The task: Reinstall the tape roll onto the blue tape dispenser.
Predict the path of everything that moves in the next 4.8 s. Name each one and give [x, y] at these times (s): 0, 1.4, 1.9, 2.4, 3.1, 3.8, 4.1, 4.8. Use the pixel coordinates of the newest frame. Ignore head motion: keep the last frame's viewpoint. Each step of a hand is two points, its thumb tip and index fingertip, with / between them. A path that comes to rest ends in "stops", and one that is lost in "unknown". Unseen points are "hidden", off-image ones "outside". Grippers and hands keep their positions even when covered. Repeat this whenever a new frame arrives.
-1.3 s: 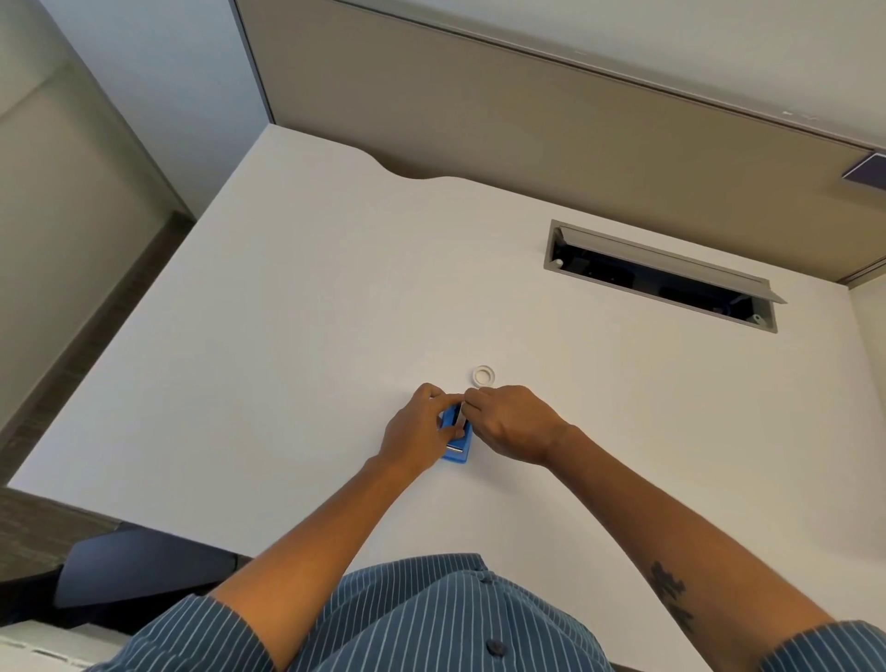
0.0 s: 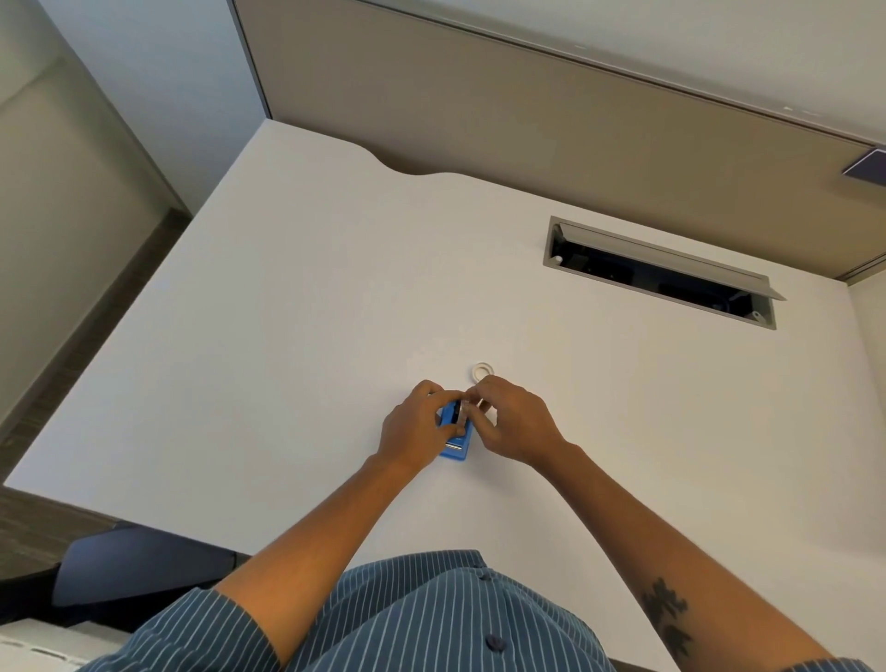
left hand: [465, 422]/[457, 392] [453, 455]/[451, 390] [454, 454]/[453, 391] [453, 455]/[453, 391] stops
right hand: [473, 408]/[468, 402] [477, 410]/[471, 412] [477, 415]/[472, 417] [468, 437]/[463, 435] [462, 456]/[459, 451] [458, 461]/[457, 461] [453, 483]/[453, 476] [452, 472]/[452, 464]

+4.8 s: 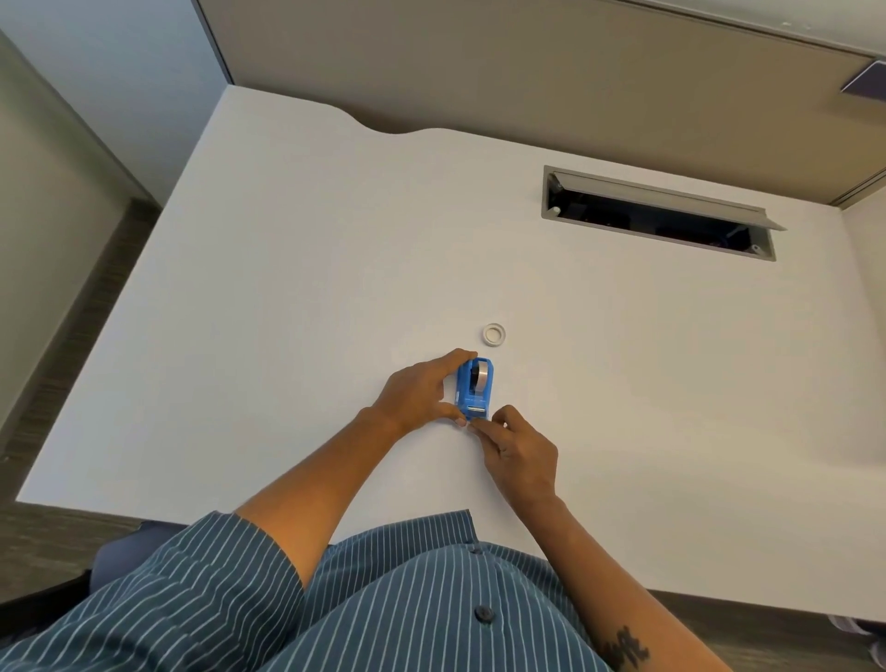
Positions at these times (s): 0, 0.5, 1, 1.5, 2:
right hand: [475, 434]/[476, 426] [479, 431]/[485, 431] [476, 414]/[495, 423] [473, 418]/[494, 424] [473, 410]/[491, 424]

